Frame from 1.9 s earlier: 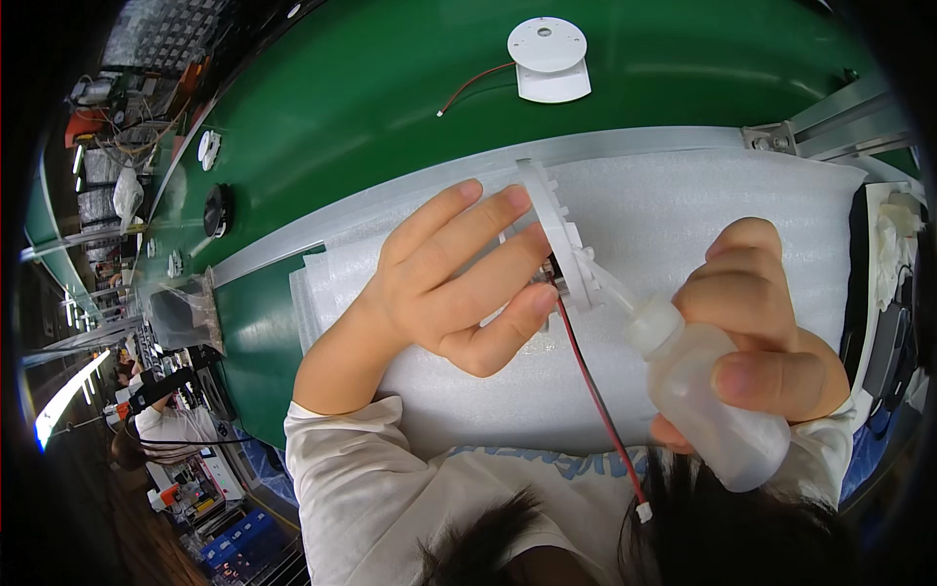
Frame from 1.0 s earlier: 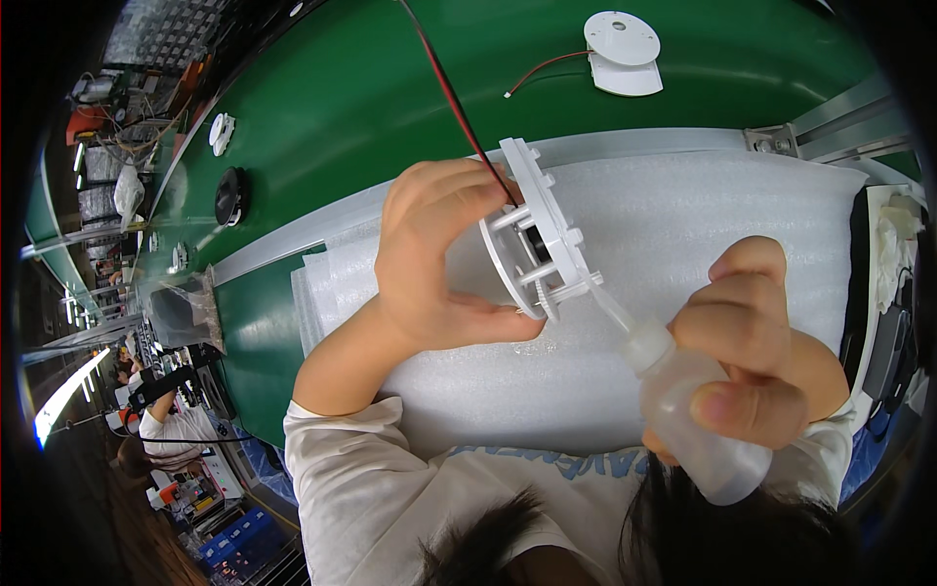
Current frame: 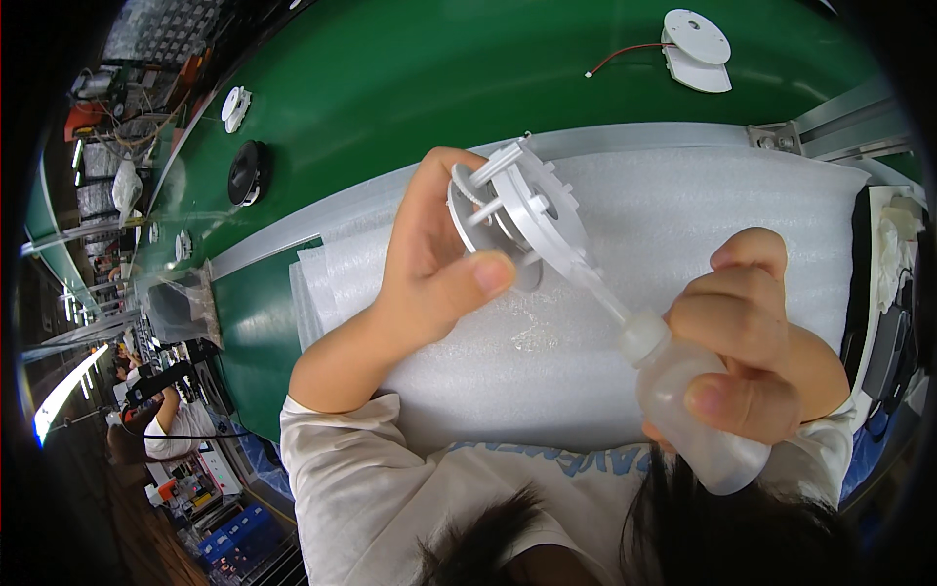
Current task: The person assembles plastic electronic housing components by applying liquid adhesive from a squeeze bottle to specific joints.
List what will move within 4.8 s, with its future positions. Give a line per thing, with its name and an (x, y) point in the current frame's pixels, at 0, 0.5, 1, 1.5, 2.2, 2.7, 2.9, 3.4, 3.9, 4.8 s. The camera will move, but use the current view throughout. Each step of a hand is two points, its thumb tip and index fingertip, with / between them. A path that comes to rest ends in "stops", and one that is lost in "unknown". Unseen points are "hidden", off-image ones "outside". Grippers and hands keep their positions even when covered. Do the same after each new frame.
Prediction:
translucent squeeze bottle: (694, 406) (670, 424) (658, 166) (627, 142) (582, 114) (528, 110) (555, 123) (551, 144) (522, 140) (577, 551)
white plastic housing with wire: (520, 217) (470, 225) (359, 109) (399, 73) stops
white plastic housing with wire: (236, 108) (236, 108) (236, 108) (236, 108) (236, 108) (236, 108) (236, 108) (236, 108) (197, 158) (397, 273)
left hand: (520, 272)/(502, 170) (443, 234)/(492, 174) (415, 94)/(352, 85) (288, 113)/(270, 104) (220, 149)/(213, 150) (225, 145)/(216, 144) (238, 139)/(228, 133) (267, 108)/(253, 86) (256, 135)/(233, 135) (397, 323)/(388, 275)
right hand: (643, 443)/(704, 393) (616, 433)/(679, 417) (669, 155)/(621, 156) (630, 129)/(580, 135) (568, 96)/(534, 128) (521, 90)/(468, 118) (566, 104)/(501, 114) (572, 117)/(509, 136) (518, 125)/(462, 146) (503, 561)/(548, 549)

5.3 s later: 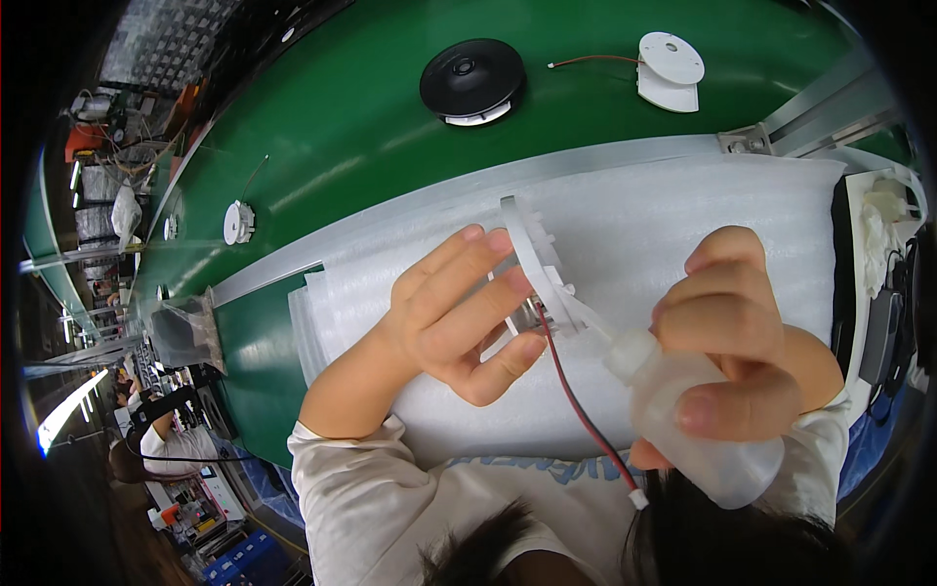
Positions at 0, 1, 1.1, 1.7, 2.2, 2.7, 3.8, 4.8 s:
translucent squeeze bottle: (698, 420) (677, 433) (678, 444) (664, 438) (696, 424) (609, 176) (641, 174) (684, 185)
white plastic housing with wire: (533, 270) (510, 269) (506, 273) (481, 271) (466, 236) (451, 117) stops
white plastic housing with wire: (239, 221) (239, 221) (239, 221) (239, 221) (239, 221) (239, 221) (239, 221) (312, 170)
left hand: (522, 329)/(538, 302) (540, 321)/(486, 220) (538, 322)/(478, 214) (494, 314)/(494, 235) (436, 291)/(493, 198) (359, 137)/(333, 131) (318, 171)/(315, 141) (395, 177)/(329, 130)
right hand: (619, 464)/(683, 415) (620, 462)/(668, 435) (629, 476)/(678, 452) (619, 463)/(655, 438) (602, 454)/(652, 401) (595, 161)/(567, 178) (637, 160)/(602, 171) (707, 167)/(648, 155)

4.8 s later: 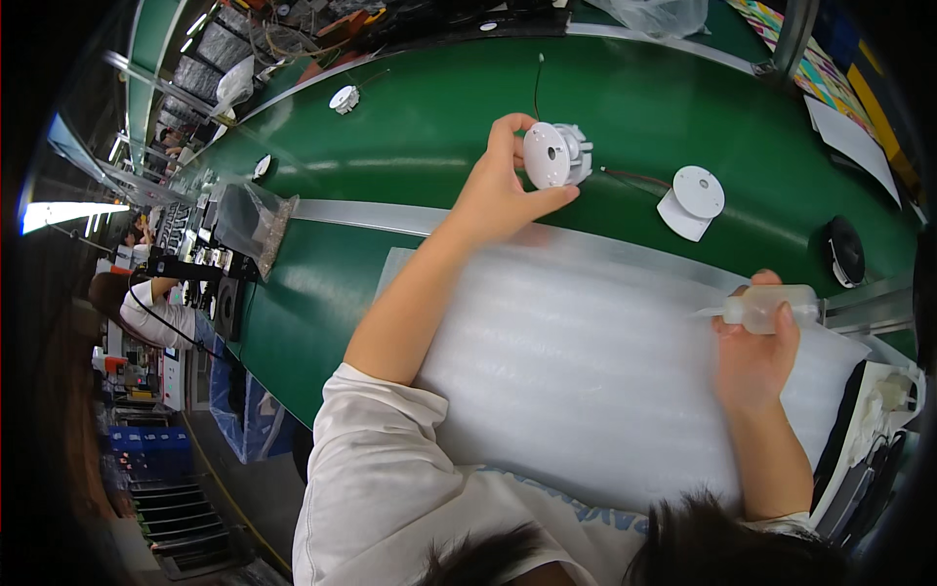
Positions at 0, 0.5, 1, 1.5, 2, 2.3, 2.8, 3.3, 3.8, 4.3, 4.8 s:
translucent squeeze bottle: (767, 308) (717, 457) (697, 440) (699, 444) (695, 437) (692, 439) (681, 438) (678, 429) (680, 425) (683, 421) (724, 405)
white plastic housing with wire: (556, 155) (650, 304) (637, 317) (641, 303) (639, 299) (639, 296) (621, 296) (621, 281) (621, 275) (618, 269) (623, 264)
left hand: (573, 198)/(532, 127) (597, 347)/(624, 312) (592, 359)/(607, 362) (586, 329)/(634, 287) (601, 350)/(623, 284) (600, 348)/(615, 273) (598, 365)/(596, 261) (598, 343)/(589, 265) (596, 314)/(604, 249) (595, 306)/(603, 241) (600, 293)/(603, 233)
right hand: (787, 301)/(752, 278) (652, 487)/(732, 435) (635, 460)/(700, 423) (670, 424)/(697, 423) (656, 438)/(696, 429) (658, 425)/(690, 422) (641, 459)/(685, 436) (642, 444)/(679, 425) unknown

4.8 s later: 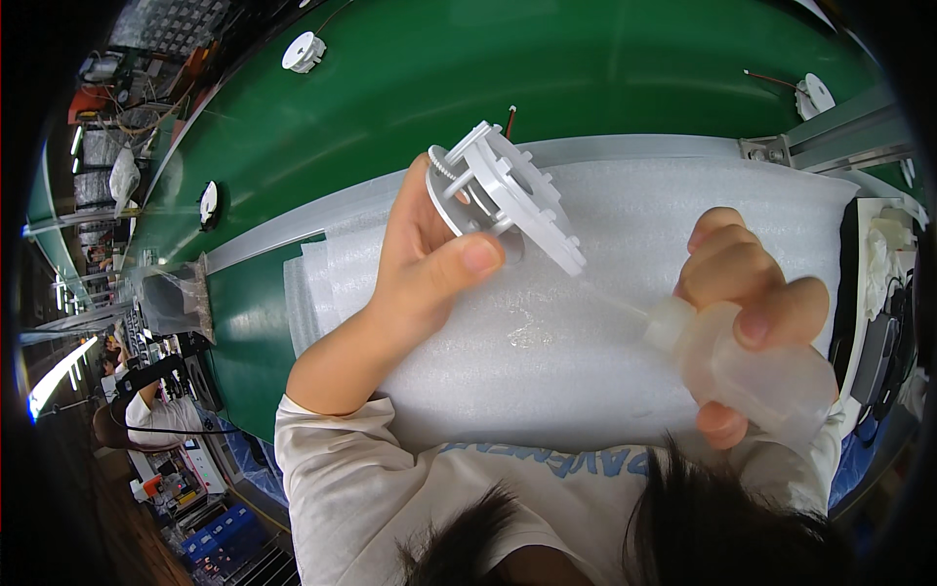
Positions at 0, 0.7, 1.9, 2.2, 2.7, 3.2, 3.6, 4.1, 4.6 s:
translucent squeeze bottle: (747, 374) (759, 285) (827, 112) (825, 142) (869, 206) (830, 264) (847, 265) hidden hidden
white plastic housing with wire: (504, 198) (391, 115) (713, 60) stops
white plastic housing with wire: (303, 53) (303, 53) (303, 53) (303, 53) outside outside outside (402, 44) (428, 34)
left hand: (495, 251)/(493, 148) (410, 117)/(359, 103) (316, 131)/(320, 123) (346, 96)/(335, 88) (417, 19)/(372, 15) (444, 4)/(397, 8) (427, 19)/(386, 13) (399, 51)/(371, 48) (417, 82)/(420, 33)
right hand: (684, 446)/(734, 340) (738, 395)/(750, 215) (850, 108)/(792, 46) (834, 159)/(795, 66) unknown

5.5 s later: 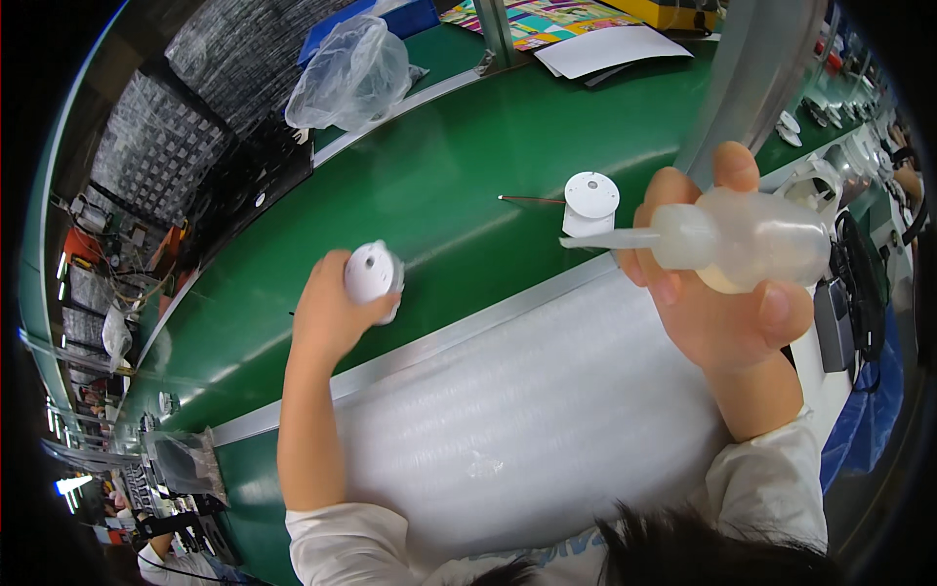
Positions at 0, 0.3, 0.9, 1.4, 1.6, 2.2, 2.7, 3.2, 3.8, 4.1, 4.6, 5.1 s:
translucent squeeze bottle: (747, 240) (690, 218) (508, 171) (514, 204) (612, 168) (714, 484) (653, 472) (744, 471) (728, 450) (848, 472) (868, 423) (683, 381)
white plastic housing with wire: (373, 278) (335, 405) (341, 412) (348, 419) (348, 419) (348, 419) (348, 419) (348, 419) (348, 419) (348, 419) (348, 419) (359, 393)
white wiping cloth: (797, 261) (797, 261) (797, 261) (833, 295) (860, 337) (597, 535) (648, 506) (663, 468) (593, 373) (553, 169) (806, 308) (806, 308)
left hand: (390, 300)/(353, 261) (359, 432)/(317, 399) (783, 402)/(806, 357) (812, 279)/(805, 275) (815, 395)/(805, 387) (412, 479)/(489, 342) (585, 488)/(447, 374) (506, 490)/(345, 261) (411, 355)/(243, 252) (525, 165)/(473, 137) (682, 265)/(675, 227) (378, 399)/(338, 369)
right hand: (785, 307)/(714, 146) (660, 298)/(616, 148) (466, 243)/(498, 101) (475, 262)/(500, 151) (543, 195)/(610, 79) (609, 510)/(707, 533) (581, 452)/(627, 535) (608, 497)/(777, 497) (619, 460)/(731, 481) (737, 533)/(891, 437) (819, 510)/(905, 331) (677, 453)/(640, 272)

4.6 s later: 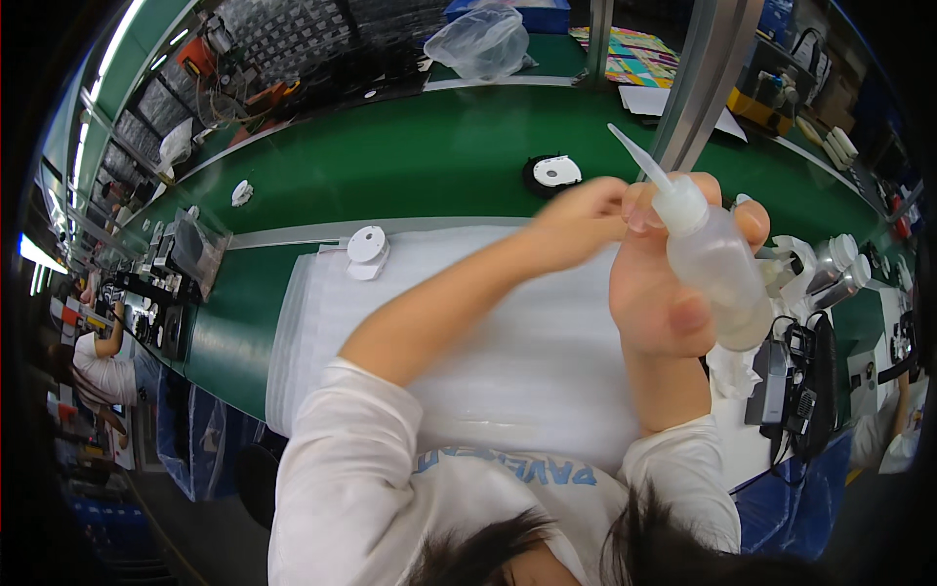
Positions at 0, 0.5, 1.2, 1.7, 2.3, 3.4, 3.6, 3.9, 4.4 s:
translucent squeeze bottle: (714, 267) (599, 235) (555, 277) (524, 309) (520, 319) (507, 320) (506, 318) (505, 321) (502, 313)
white plastic housing with wire: (367, 252) (379, 246) (450, 259) (466, 296) (461, 285) (453, 277) (453, 281) (445, 268) (434, 252)
left hand: (640, 229)/(647, 209) (390, 260)/(370, 229) (454, 284)/(437, 253) (459, 316)/(455, 322) (452, 317)/(444, 305) (464, 317)/(432, 231) (458, 323)/(435, 230) (456, 311)/(426, 237) (429, 275)/(416, 234)
right hand: (684, 352)/(742, 214) (583, 272)/(595, 178) (517, 329)/(545, 251) (480, 341)/(498, 285) (480, 341)/(505, 304) (479, 340)/(493, 312) (479, 334)/(492, 309) (490, 326)/(493, 314) (485, 316)/(496, 302)

